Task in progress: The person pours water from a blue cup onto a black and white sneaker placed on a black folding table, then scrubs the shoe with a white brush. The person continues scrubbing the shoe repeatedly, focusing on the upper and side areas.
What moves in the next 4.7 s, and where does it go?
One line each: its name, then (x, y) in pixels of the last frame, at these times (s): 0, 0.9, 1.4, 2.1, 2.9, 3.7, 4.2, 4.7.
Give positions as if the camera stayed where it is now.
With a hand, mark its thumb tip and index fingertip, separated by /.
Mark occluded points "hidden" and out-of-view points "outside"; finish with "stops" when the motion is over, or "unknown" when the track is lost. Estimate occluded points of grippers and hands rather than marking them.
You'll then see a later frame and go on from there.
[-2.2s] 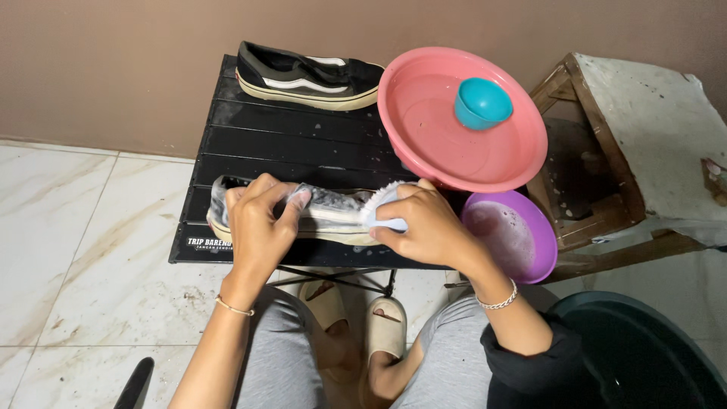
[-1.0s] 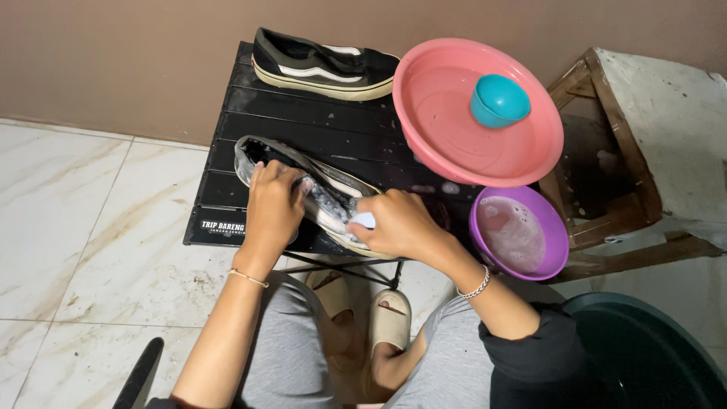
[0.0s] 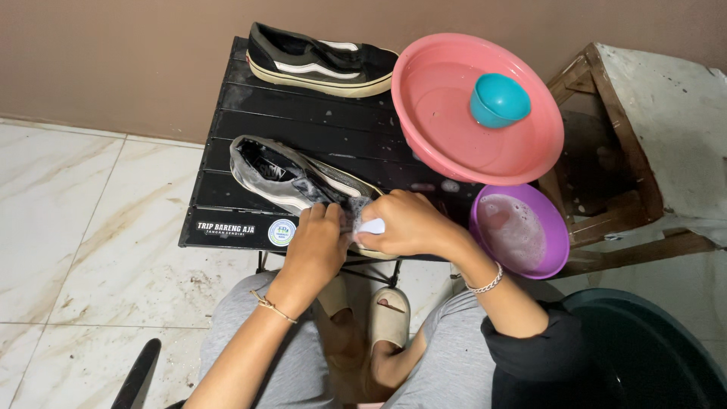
soapy black and white sneaker: (311, 191) (314, 192) (314, 192) (318, 196) (353, 205) (358, 201) (358, 201) (352, 194)
white scrub brush: (370, 225) (367, 222) (377, 222) (384, 201) (388, 208) (391, 224) (373, 240) (371, 210)
left hand: (348, 239)/(337, 222) (334, 241)/(340, 225) (350, 235)/(346, 216) (362, 238)/(351, 215) (350, 254)/(364, 230) (354, 230)/(326, 206) (346, 218)/(330, 200) (329, 198)/(328, 185)
right hand: (361, 237)/(360, 230) (356, 231)/(366, 224) (371, 233)/(368, 222) (377, 210)/(382, 202) (383, 221)/(383, 211) (388, 243)/(395, 246) (369, 262)/(369, 260) (363, 226)/(363, 222)

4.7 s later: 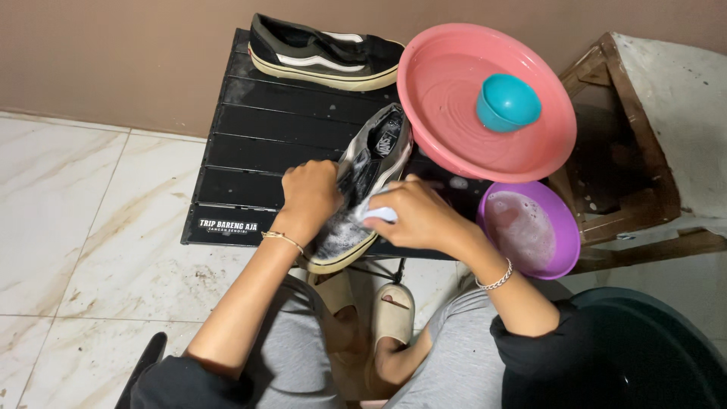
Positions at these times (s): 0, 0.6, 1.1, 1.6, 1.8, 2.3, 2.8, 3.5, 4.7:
soapy black and white sneaker: (357, 191) (356, 190) (357, 190) (357, 190) (357, 190) (355, 190) (339, 185) stops
white scrub brush: (376, 208) (370, 221) (379, 210) (364, 226) (372, 216) (365, 220) (368, 206) (373, 189) (363, 205)
left hand: (333, 195)/(333, 182) (344, 211)/(342, 204) (337, 212)/(348, 203) (341, 207)/(357, 199) (344, 211)/(358, 202) (346, 197)/(357, 195) (329, 188)/(334, 188) stops
right hand: (368, 224)/(367, 221) (363, 235)/(362, 225) (379, 222)/(371, 210) (363, 239)/(350, 226) (370, 232)/(356, 215) (354, 232)/(356, 223) (359, 215)/(368, 209) (361, 213)/(366, 209) (357, 230)/(361, 230)

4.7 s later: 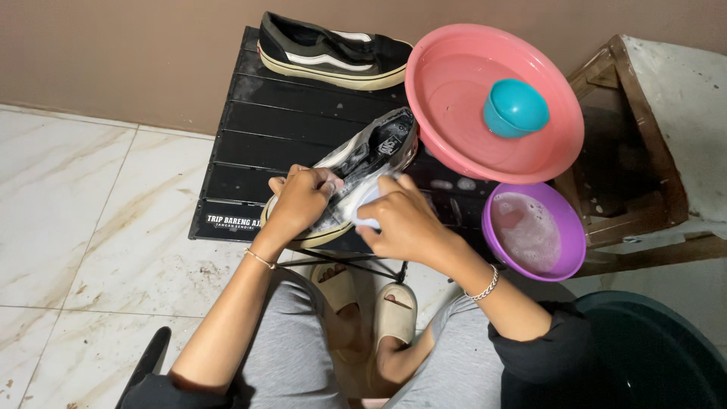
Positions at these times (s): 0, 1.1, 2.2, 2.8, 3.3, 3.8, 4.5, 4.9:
white scrub brush: (369, 204) (362, 207) (363, 196) (361, 204) (365, 201) (385, 188) (381, 184) (365, 198)
left hand: (333, 187)/(341, 189) (337, 187)/(344, 191) (334, 183)/(347, 185) (337, 177)/(343, 189) stops
right hand: (363, 229)/(367, 229) (350, 229)/(368, 231) (353, 213)/(362, 211) (352, 221)/(359, 219) (353, 222)/(361, 220) (375, 206)/(387, 204) (369, 199)/(377, 200) (352, 210)/(358, 209)

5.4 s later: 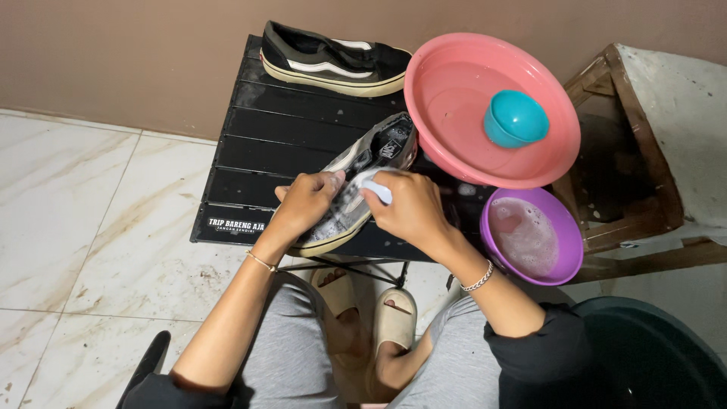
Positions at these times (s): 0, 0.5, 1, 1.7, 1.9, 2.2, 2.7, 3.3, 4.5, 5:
white scrub brush: (375, 186) (367, 192) (366, 199) (370, 195) (370, 187) (377, 180) (368, 195) (381, 170) (376, 176) (387, 159)
left hand: (338, 181)/(343, 198) (341, 178)/(348, 192) (341, 177)/(343, 198) (342, 174)/(340, 199) (340, 176)/(343, 197) (342, 176)/(346, 194) (341, 179)/(350, 188) (358, 178)/(365, 159) (353, 183)/(365, 165) (356, 184)/(361, 164)
right hand: (364, 191)/(374, 194) (354, 202)/(360, 201) (354, 208)/(358, 205) (354, 202)/(361, 202) (354, 202)/(364, 200) (363, 195)/(372, 192) (355, 207)/(361, 206) (372, 176)/(377, 177) (366, 183)/(379, 185) (379, 161)/(389, 165)

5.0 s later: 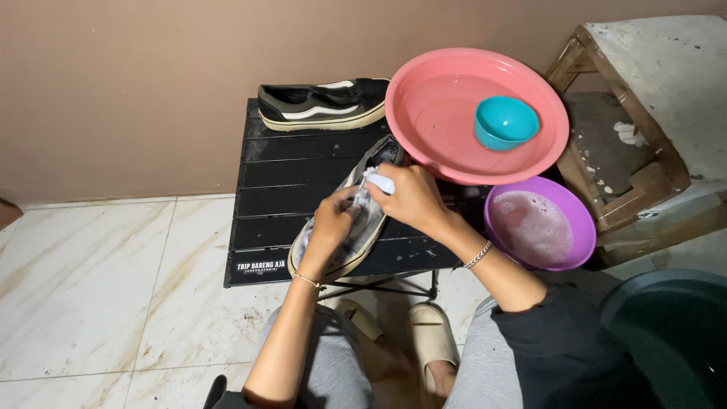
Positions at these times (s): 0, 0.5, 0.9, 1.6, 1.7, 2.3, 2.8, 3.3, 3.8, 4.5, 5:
white scrub brush: (378, 182) (381, 191) (386, 197) (381, 203) (383, 206) (387, 212) (372, 213) (379, 198) (376, 200) stops
right hand: (371, 185)/(382, 187) (376, 196)/(389, 197) (380, 203)/(392, 203) (373, 209)/(383, 209) (373, 209)/(382, 214) (379, 222)/(389, 219) (363, 222)/(372, 220) (374, 203)/(383, 204) (370, 207)/(379, 206) (359, 201)/(373, 204) (367, 203)/(381, 206)

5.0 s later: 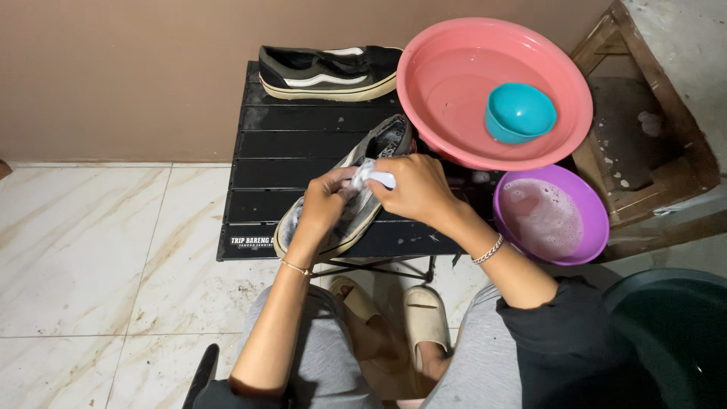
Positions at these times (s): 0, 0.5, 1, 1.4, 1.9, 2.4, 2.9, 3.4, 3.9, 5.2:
white scrub brush: (376, 177) (361, 222) (362, 216) (350, 237) (366, 214) (343, 206) (349, 209) (369, 190) (390, 171) (393, 190)
left hand: (355, 191)/(362, 171) (351, 192)/(360, 170) (351, 193)/(360, 168) (352, 192)/(358, 169) (352, 185)/(359, 170) (310, 173)/(322, 167) (323, 177)/(333, 171) (348, 192)/(343, 186) (359, 188)/(353, 178) (342, 179)/(349, 177)
right hand: (371, 181)/(386, 186) (354, 233)/(365, 228) (357, 226)/(361, 220) (344, 249)/(344, 242) (363, 219)/(363, 218) (345, 214)/(341, 206) (345, 217)/(337, 208) (366, 201)/(362, 191) (383, 176)/(393, 173) (382, 187)/(389, 183)

